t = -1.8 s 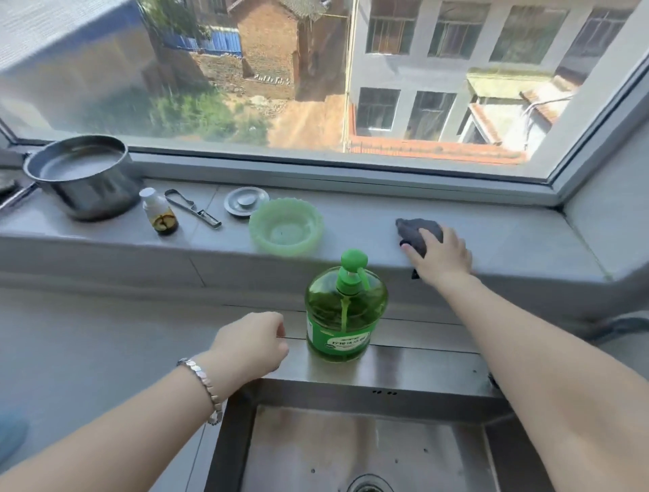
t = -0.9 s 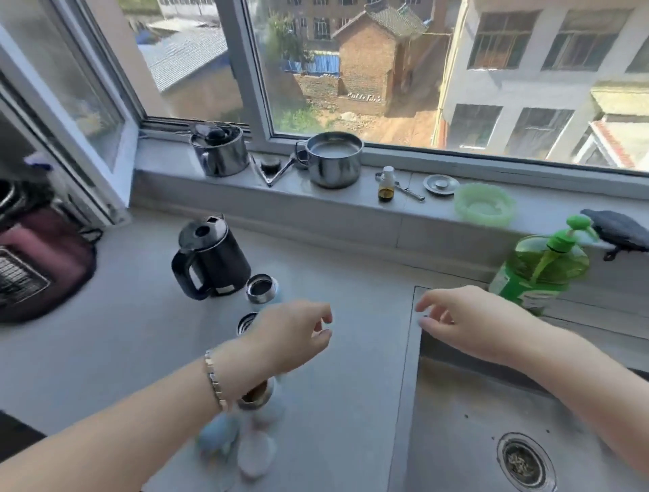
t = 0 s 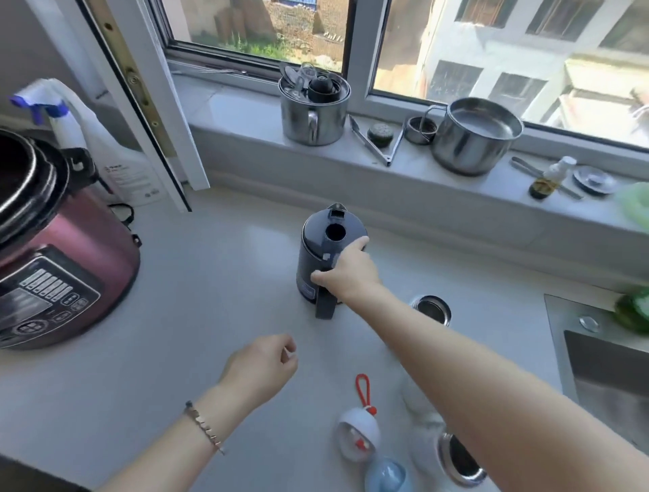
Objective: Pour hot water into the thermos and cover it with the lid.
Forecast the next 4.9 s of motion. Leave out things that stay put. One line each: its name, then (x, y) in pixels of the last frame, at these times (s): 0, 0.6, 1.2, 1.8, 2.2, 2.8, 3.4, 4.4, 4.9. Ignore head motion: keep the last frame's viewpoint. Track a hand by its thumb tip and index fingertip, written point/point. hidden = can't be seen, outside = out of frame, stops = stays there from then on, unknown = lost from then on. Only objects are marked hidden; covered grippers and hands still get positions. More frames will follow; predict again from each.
black electric kettle: (329, 256) (380, 262) (441, 274) (482, 312) (532, 323) (531, 347) (543, 350) (542, 352) (551, 350)
light blue thermos: (428, 314) (428, 314) (435, 322) (395, 299) (424, 303) (428, 313) stops
left hand: (294, 344)/(296, 341) (390, 337)/(379, 325) (453, 348)/(446, 303) (411, 321)/(392, 282) (434, 326)/(416, 275) (436, 334)/(423, 284) (432, 333)/(422, 286) (436, 332)/(424, 287) (438, 334)/(426, 287)
right hand: (315, 274)/(364, 237) (421, 265)/(399, 219) (467, 283)/(484, 243) (524, 320)/(527, 278) (599, 338)/(570, 290) (564, 348)/(563, 300) (565, 338)/(566, 292) (561, 338)/(559, 293) (558, 333)/(559, 290)

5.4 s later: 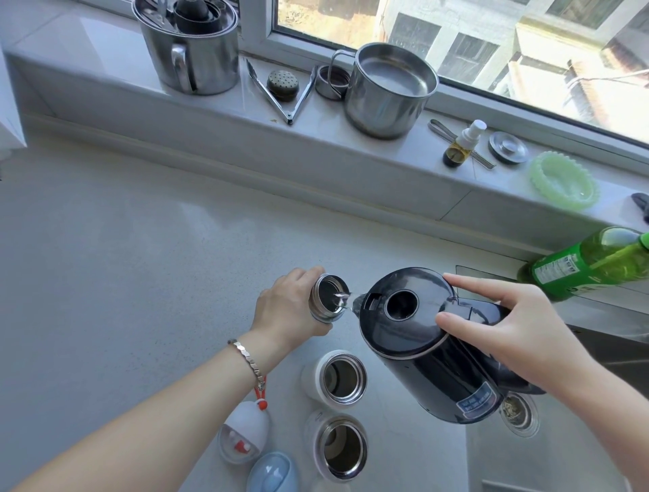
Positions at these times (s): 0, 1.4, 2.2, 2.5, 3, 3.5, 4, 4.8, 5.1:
black electric kettle: (432, 345) (409, 330) (492, 441) outside outside outside outside outside outside
light blue thermos: (328, 299) (319, 297) (297, 291) stops
cream white thermos: (335, 378) (335, 378) (335, 378) (335, 378) (359, 380) (358, 378) (362, 379) (369, 379) (371, 382)
left hand: (332, 321)/(326, 270) (333, 319)/(319, 274) (304, 310)/(274, 251) (350, 423)/(330, 337) (368, 411)/(357, 353) (367, 408)/(357, 349) (371, 405)/(363, 350) (376, 404)/(365, 344) (376, 403)/(367, 346)
right hand: (441, 331)/(430, 270) (428, 326)/(434, 280) (525, 451)/(542, 386) outside/(602, 446) (550, 479)/(556, 422) (541, 468)/(546, 425) (542, 463)/(546, 430) (558, 459)/(531, 383) (555, 450)/(531, 378)

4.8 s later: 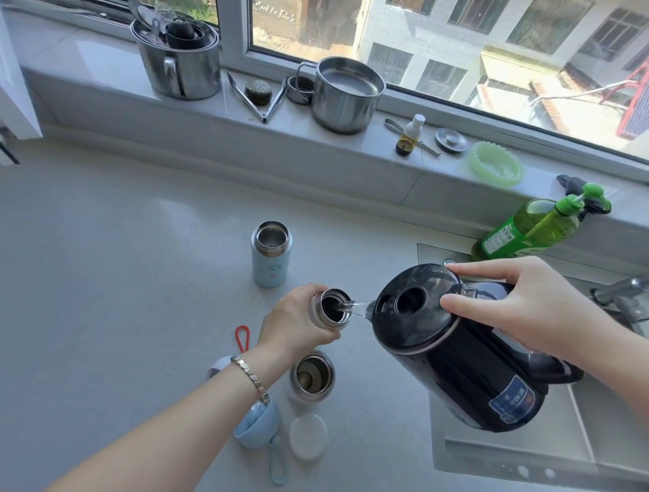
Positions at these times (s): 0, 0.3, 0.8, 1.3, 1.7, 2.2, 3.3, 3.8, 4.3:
black electric kettle: (456, 348) (457, 347) (456, 345) (456, 345) (453, 342) (442, 341) (437, 373) (426, 420) (434, 429)
cream white thermos: (331, 309) (332, 310) (332, 310) (331, 310) (332, 309) (333, 310) (324, 267) (320, 272) (320, 272)
left hand: (339, 334)/(330, 289) (339, 332)/(331, 290) (341, 331)/(334, 290) (340, 332)/(332, 289) (340, 330)/(333, 289) (340, 330)/(331, 292) (338, 270)/(316, 232) (312, 424)/(287, 346) (323, 399)/(323, 353)
right hand: (441, 305)/(431, 269) (439, 300)/(431, 266) (432, 298)/(431, 267) (425, 298)/(419, 264) (420, 295)/(416, 264) (415, 296)/(410, 263) (456, 378)/(467, 330) (444, 429)/(442, 361) (426, 412)/(421, 361)

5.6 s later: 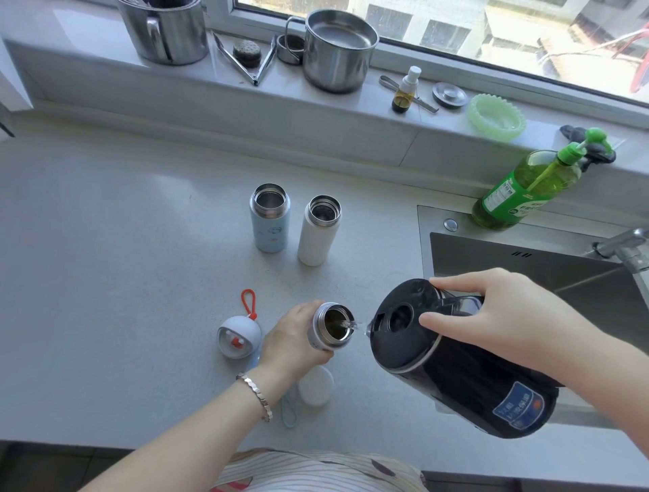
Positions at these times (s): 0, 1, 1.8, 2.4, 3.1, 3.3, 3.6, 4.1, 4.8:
black electric kettle: (458, 360) (453, 350) (445, 342) (438, 338) (411, 338) (396, 341) (416, 321) (393, 165) (296, 144)
pale lavender thermos: (331, 327) (331, 327) (330, 326) (328, 326) (319, 327) (317, 329) (305, 317) (305, 311) (305, 311)
left hand: (330, 349)/(329, 301) (332, 349)/(328, 300) (331, 346)/(330, 300) (330, 344)/(330, 300) (324, 344)/(317, 308) (324, 348)/(315, 310) (312, 342)/(300, 301) (246, 222)/(247, 216) (233, 263)/(226, 250)
right hand: (418, 317)/(414, 277) (403, 310)/(403, 273) (390, 304)/(392, 264) (380, 301)/(379, 265) (389, 315)/(385, 275) (407, 344)/(401, 302) (437, 327)/(446, 286) (413, 173)/(431, 152) (321, 151)/(327, 139)

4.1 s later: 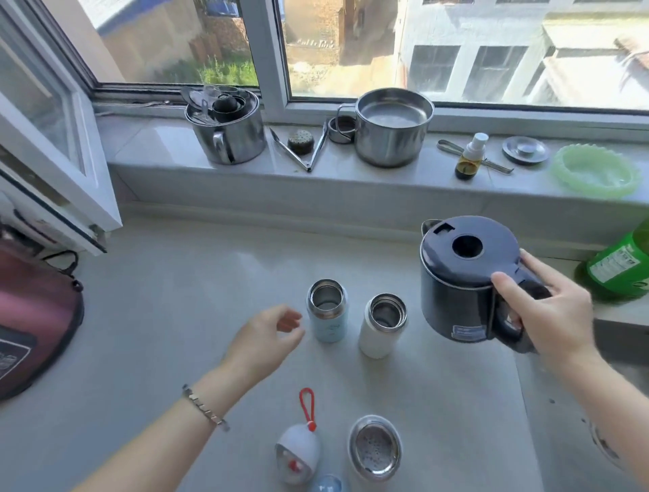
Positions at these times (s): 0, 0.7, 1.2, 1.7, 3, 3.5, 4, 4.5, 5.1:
black electric kettle: (471, 279) (353, 241) (356, 246) stops
pale lavender thermos: (373, 448) (373, 448) (373, 448) (373, 448) (381, 484) outside outside outside (377, 485)
white domed lid with red loop: (297, 452) (297, 452) (294, 433) outside outside outside outside outside outside
left hand: (301, 327)/(302, 317) (288, 367)/(282, 348) (306, 455)/(286, 408) outside/(446, 450) outside/(416, 446) outside/(427, 451) outside/(424, 480) outside/(422, 486) outside/(407, 445)
right hand: (496, 273)/(517, 242) (378, 238)/(384, 221) (446, 428)/(436, 413) outside/(425, 463) outside/(404, 443) outside/(429, 415) outside/(443, 467) outside/(443, 472) outside/(382, 441)

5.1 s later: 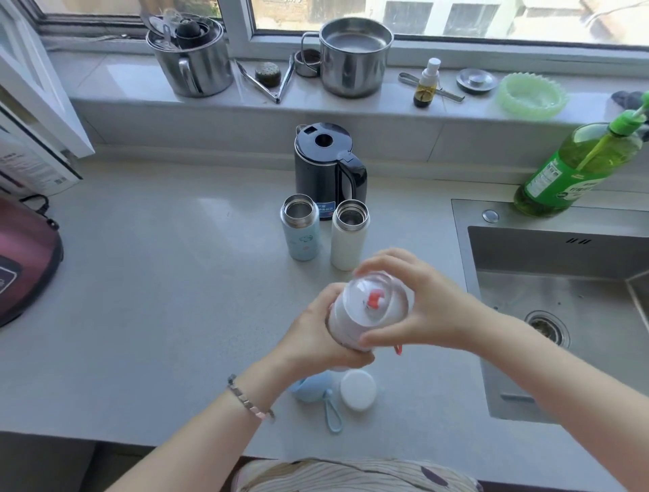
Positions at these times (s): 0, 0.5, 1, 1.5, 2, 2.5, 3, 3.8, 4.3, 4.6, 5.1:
light blue thermos: (301, 228) (301, 228) (301, 228) (301, 228) (301, 228) (302, 225) (309, 250) (335, 306) (328, 311) (330, 311) (334, 324)
pale lavender thermos: (343, 325) (345, 304) (305, 296) (255, 298) (267, 305) stops
white domed lid with red loop: (373, 305) (363, 275) (305, 250) (251, 265) (248, 278) stops
blue domed lid with strap: (312, 385) (312, 385) (312, 385) (312, 385) (323, 346) (382, 270) (413, 291) (355, 288) (344, 296) (345, 291) (341, 293)
left hand: (367, 354)/(366, 297) (370, 292)/(357, 269) (327, 309)/(318, 260) (295, 301)/(259, 266) (222, 316)/(222, 271) (317, 235)/(287, 198) (327, 266)/(311, 239) (360, 325)/(347, 283) (358, 324)/(349, 286) (358, 322)/(350, 280) (354, 326)/(350, 283)
right hand: (355, 341)/(343, 279) (346, 257)/(376, 245) (285, 283)/(307, 237) (298, 372)/(306, 318) (314, 364)/(314, 321) (370, 292)/(372, 239) (401, 314)/(400, 257) (360, 311)/(338, 258) (341, 319)/(327, 267) (327, 309)/(356, 272) (322, 305)/(341, 263)

